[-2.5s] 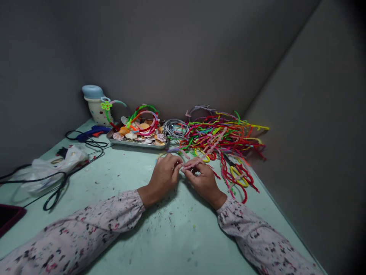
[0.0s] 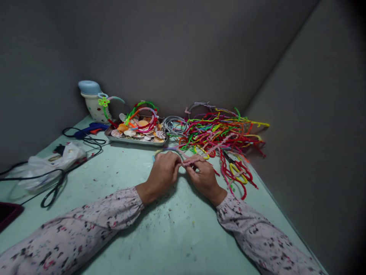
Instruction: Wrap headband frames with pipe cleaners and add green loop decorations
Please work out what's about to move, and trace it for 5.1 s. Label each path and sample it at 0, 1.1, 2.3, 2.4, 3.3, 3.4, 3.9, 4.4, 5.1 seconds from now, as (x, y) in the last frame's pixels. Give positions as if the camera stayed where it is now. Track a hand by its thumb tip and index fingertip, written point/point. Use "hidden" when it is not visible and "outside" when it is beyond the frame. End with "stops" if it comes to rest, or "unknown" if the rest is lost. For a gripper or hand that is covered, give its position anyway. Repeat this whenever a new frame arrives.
light pink pipe cleaner: (212, 150) (205, 144) (196, 143) (196, 143) (191, 150) (191, 150) (192, 151) (199, 149) (205, 148)
left hand: (179, 164)/(180, 165) (180, 166)/(182, 166) (181, 167)/(183, 167) (181, 167)/(183, 167) (181, 166)/(189, 164) (181, 166)/(188, 163) (182, 165)/(187, 163) (181, 164)/(186, 163) (180, 162)/(186, 161)
right hand: (186, 165)/(183, 164) (186, 164)/(186, 167) (188, 162)/(187, 170) (187, 162)/(187, 169) (192, 158)/(187, 162) (191, 158)/(187, 163) (191, 158)/(189, 164) stops

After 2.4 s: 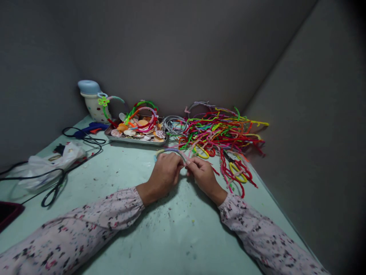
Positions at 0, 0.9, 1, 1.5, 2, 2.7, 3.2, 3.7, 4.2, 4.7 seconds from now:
light pink pipe cleaner: (196, 142) (191, 150) (191, 150) (192, 150) (198, 149) (205, 148) (211, 164) (214, 170) (214, 180) (205, 179)
left hand: (181, 166)/(183, 167) (181, 166)/(188, 163) (181, 166)/(188, 163) (181, 165)/(187, 163) (181, 164)/(185, 163) (180, 162)/(186, 160) (178, 160)/(183, 158) stops
right hand: (187, 161)/(186, 169) (192, 157)/(187, 162) (191, 158)/(187, 162) (190, 158)/(189, 163) (190, 160)/(191, 162) (189, 160)/(189, 161) (186, 163)/(188, 162) (183, 166)/(186, 165) (184, 167)/(185, 162) (186, 167)/(182, 162)

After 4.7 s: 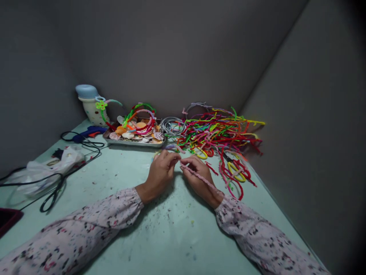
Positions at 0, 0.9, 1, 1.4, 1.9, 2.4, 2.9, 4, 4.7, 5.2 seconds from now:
pastel wrapped headband: (172, 147) (175, 138) (176, 138) (174, 135) (174, 135) (173, 135) (172, 134) (174, 137) stops
light pink pipe cleaner: (203, 179) (203, 151) (204, 151) (200, 149) (198, 148) (196, 147) (196, 147) (196, 149) (196, 150) (183, 158)
red and yellow scissors: (233, 169) (233, 169) (233, 169) (234, 161) (232, 156) (231, 150) (232, 150) (196, 168) (197, 168) (199, 172)
left hand: (175, 161)/(180, 159) (180, 151)/(185, 149) (180, 151)/(185, 149) (178, 148)/(181, 145) (177, 147)/(180, 142) (177, 148)/(181, 144) (176, 145)/(178, 142) (179, 154)/(183, 151) (179, 154)/(183, 151) (179, 150)/(181, 149)
right hand: (184, 167)/(180, 163) (234, 166)/(228, 159) (233, 167)/(228, 161) (234, 160)/(229, 152) unknown

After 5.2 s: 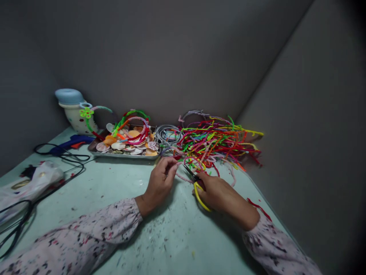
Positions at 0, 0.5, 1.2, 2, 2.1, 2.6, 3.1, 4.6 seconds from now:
left hand: (177, 166)/(179, 164) (178, 167)/(179, 167) (177, 171)/(180, 172) stops
right hand: (199, 186)/(196, 179) (189, 170)/(186, 163) (184, 170)/(185, 179) (187, 170)/(183, 171) (187, 171)/(184, 172) (186, 171)/(182, 172) (183, 171)/(182, 172) (183, 170)/(181, 169)

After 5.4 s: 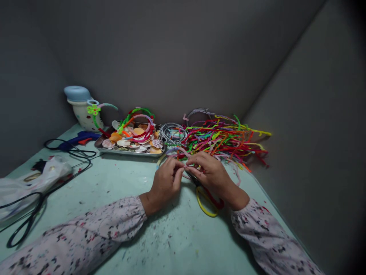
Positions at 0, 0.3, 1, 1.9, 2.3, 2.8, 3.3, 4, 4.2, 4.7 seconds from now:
pastel wrapped headband: (174, 150) (175, 150) (175, 151) (175, 151) (177, 147) (181, 149) (203, 140) (197, 142) stops
left hand: (182, 169)/(184, 169) (182, 170)/(184, 171) (182, 170)/(184, 172) (184, 172)/(186, 174) (188, 175)/(192, 174) (189, 179)/(196, 179) (183, 167)/(182, 158) (190, 179)/(189, 179) stops
right hand: (188, 168)/(186, 166) (188, 169)/(188, 170) (188, 169)/(189, 174) (188, 171)/(189, 175) (203, 157)/(204, 163) (196, 165)/(199, 167) (210, 167)/(211, 167) (204, 174)/(204, 176) (202, 174)/(201, 175) (202, 175)/(200, 174)

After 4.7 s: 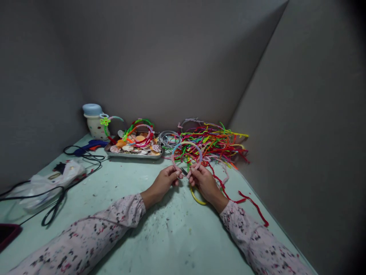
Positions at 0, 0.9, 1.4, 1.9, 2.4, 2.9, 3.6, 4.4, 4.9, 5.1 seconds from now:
pastel wrapped headband: (187, 142) (186, 142) (185, 142) (185, 142) (177, 140) (186, 143) stops
right hand: (192, 168)/(191, 169) (189, 170)/(188, 170) (186, 173)/(186, 172) (186, 173)/(186, 171) (190, 176)/(188, 174) (191, 167)/(189, 172) stops

